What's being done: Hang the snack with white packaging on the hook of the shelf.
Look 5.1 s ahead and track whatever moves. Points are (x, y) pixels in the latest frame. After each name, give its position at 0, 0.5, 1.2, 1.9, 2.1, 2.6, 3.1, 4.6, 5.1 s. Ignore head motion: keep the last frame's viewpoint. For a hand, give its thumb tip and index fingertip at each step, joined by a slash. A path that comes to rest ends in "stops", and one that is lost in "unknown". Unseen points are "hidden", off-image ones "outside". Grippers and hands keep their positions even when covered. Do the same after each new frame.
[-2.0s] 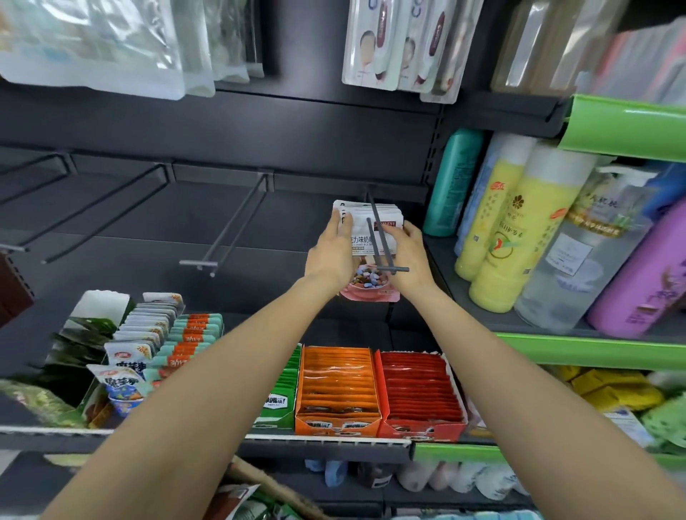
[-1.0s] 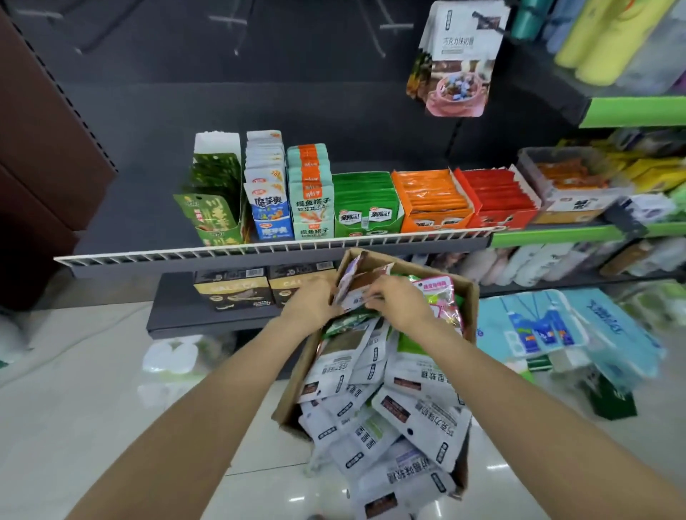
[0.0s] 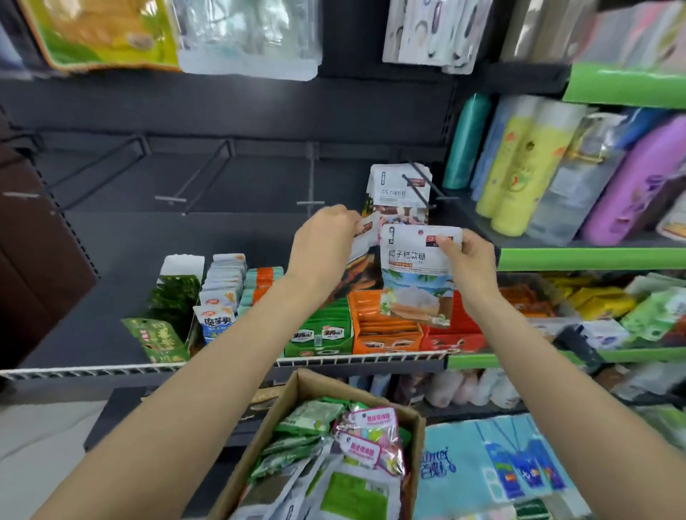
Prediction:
white coconut candy pouch: (419, 273) (436, 249) (407, 207) (418, 183) (418, 183) (418, 183) hidden hidden hidden
white raspberry candy pouch: (359, 257) (371, 256) (364, 242) (408, 264) (420, 261) (420, 252) (395, 215) (403, 224) (403, 224)
white and green star candy pouch: (356, 493) (356, 493) (356, 493) (356, 493) (356, 493) (356, 493) (356, 493) (356, 493) outside
left hand: (344, 222)/(348, 231) (363, 206)/(373, 207) (358, 196)/(368, 198) (430, 222)/(422, 226) (425, 211)/(417, 212) (404, 204)/(398, 208) (385, 175)/(382, 176) (301, 491)/(293, 443) outside/(303, 479)
right hand: (438, 235)/(433, 234) (448, 207)/(444, 218) (432, 180)/(424, 174) (444, 227)/(438, 218) (450, 212)/(459, 212) (453, 202)/(458, 199) (429, 198)/(429, 183) (311, 486)/(342, 444) (315, 518)/(347, 467)

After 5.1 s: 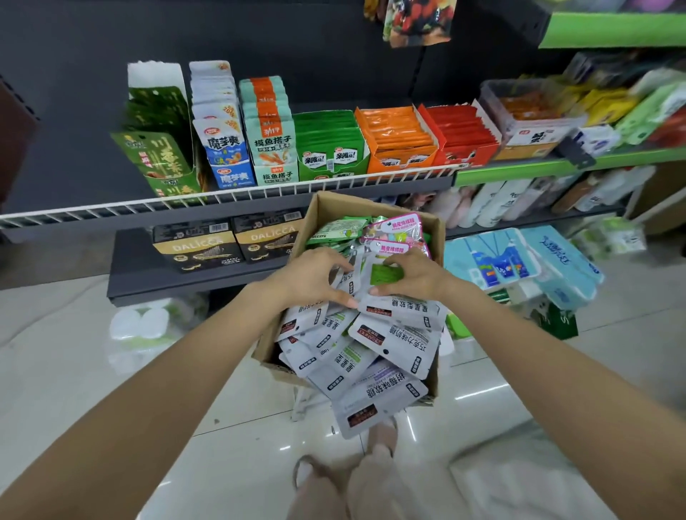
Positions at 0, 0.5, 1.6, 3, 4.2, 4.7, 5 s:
white and green star candy pouch: (394, 294) (386, 285) (441, 87) outside outside outside hidden
white chocolate candy pouch: (303, 316) (316, 295) (366, 112) (397, 16) (468, 35) (457, 39) outside
left hand: (356, 298)/(351, 268) (355, 269)/(344, 273) (400, 21)/(398, 26) outside outside outside outside
right hand: (368, 291)/(383, 260) (374, 317)/(377, 278) (463, 39)/(467, 33) outside outside outside outside

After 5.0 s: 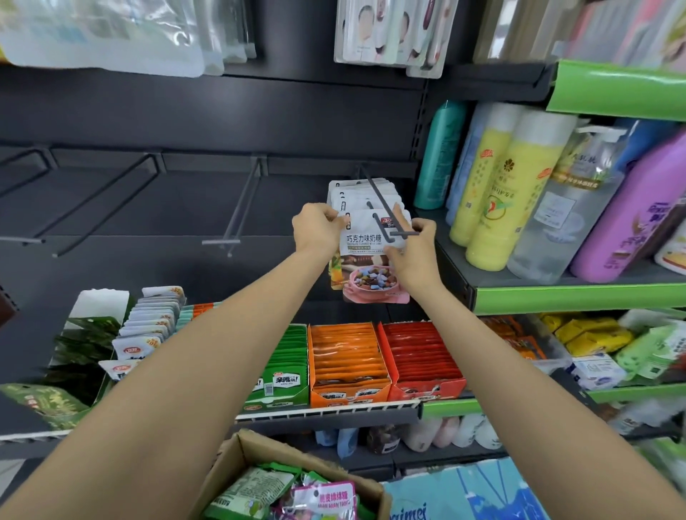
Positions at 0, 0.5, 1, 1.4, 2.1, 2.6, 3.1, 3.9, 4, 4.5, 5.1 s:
white chocolate candy pouch: (373, 249) (368, 241) (368, 227) (368, 227) (368, 227) (368, 227) (368, 227) (368, 227) (368, 227) (368, 227) hidden
white and green star candy pouch: hidden hidden hidden outside outside outside (365, 357) (393, 299) (393, 301) (388, 281) (374, 220)
white chocolate candy pouch: outside outside outside outside outside (176, 467) (307, 309) (317, 291) (317, 297) (326, 289) (334, 295)
left hand: (346, 216)/(340, 220) (341, 226)/(324, 215) (254, 400)/(259, 397) outside outside (196, 398)/(217, 394) (281, 270)/(296, 270) (314, 235)/(320, 237) (317, 235)/(321, 236) (327, 225)/(326, 232) (345, 245)/(340, 254)
right hand: (391, 245)/(401, 213) (396, 242)/(405, 209) (307, 414)/(302, 399) outside outside (294, 446)/(284, 450) (424, 268)/(416, 278) (427, 239)/(425, 258) (423, 239)/(422, 254) (413, 234)/(405, 242) (411, 240)/(414, 216)

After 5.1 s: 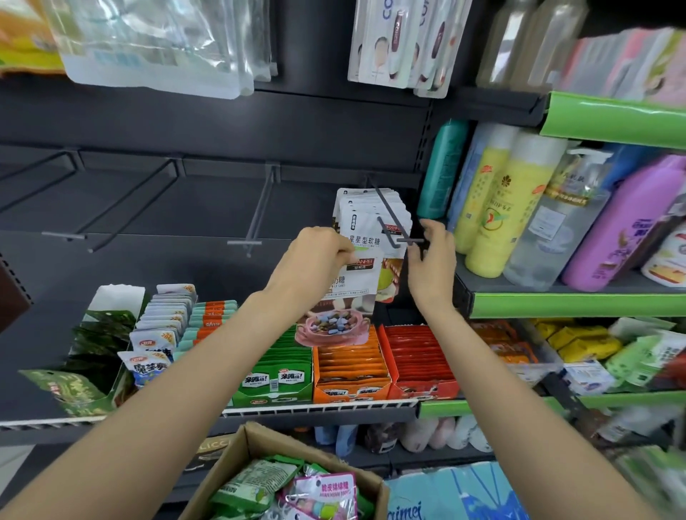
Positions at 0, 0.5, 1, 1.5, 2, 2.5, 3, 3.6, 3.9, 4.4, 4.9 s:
white chocolate candy pouch: (343, 295) (395, 298) (392, 296) (370, 260) (375, 256) (386, 252) stops
white chocolate candy pouch: outside outside outside outside outside outside outside outside outside (365, 354) (388, 285)
white and green star candy pouch: outside outside outside outside outside outside outside outside outside (271, 354) (312, 310)
left hand: (355, 249)/(349, 257) (376, 246)/(370, 247) (367, 242)/(362, 244) (349, 215)/(352, 219) (342, 267)/(344, 258) (241, 518)/(257, 505) outside outside (164, 494)/(189, 476) (276, 292)/(261, 317) (326, 258)/(320, 272)
right hand: (414, 247)/(418, 224) (426, 253)/(423, 263) (420, 247)/(419, 256) (406, 224)/(407, 229) (398, 270)/(406, 256) outside outside outside outside (380, 318)/(383, 307) (405, 242)/(409, 242)

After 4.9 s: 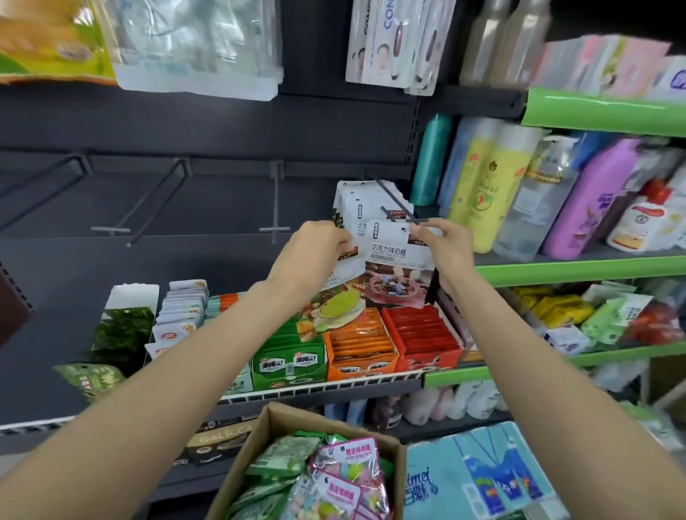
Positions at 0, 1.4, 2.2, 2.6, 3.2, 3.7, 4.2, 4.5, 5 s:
white chocolate candy pouch: (398, 263) (385, 206) (385, 206) hidden hidden hidden hidden hidden hidden
white and green star candy pouch: (334, 287) (400, 289) (400, 279) (377, 251) (386, 263) stops
white and green star candy pouch: outside outside outside outside outside outside outside (259, 512) (255, 494)
left hand: (345, 239)/(343, 251) (412, 237)/(404, 237) (373, 228)/(363, 242) (362, 208)/(352, 211) (336, 313)/(341, 309) outside outside outside outside
right hand: (411, 223)/(413, 223) (409, 255)/(406, 250) (421, 238)/(420, 220) (401, 237)/(409, 219) (377, 325)/(368, 310) outside outside outside outside

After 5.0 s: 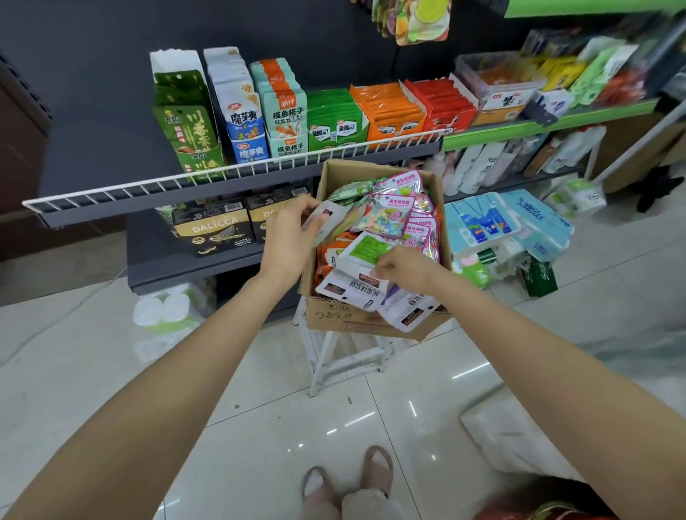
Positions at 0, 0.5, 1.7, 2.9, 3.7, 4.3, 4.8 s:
white and green star candy pouch: (367, 261) (434, 173) outside outside hidden hidden hidden
white and green star candy pouch: (330, 222) (357, 147) (384, 32) (432, 27) (413, 2) outside outside
left hand: (322, 210)/(326, 211) (396, 57)/(390, 59) outside outside outside (396, 43)/(395, 37) (354, 262)/(355, 238)
right hand: (374, 270)/(395, 280) (472, 96)/(466, 103) outside outside outside (430, 66)/(418, 65) (377, 249)/(379, 233)

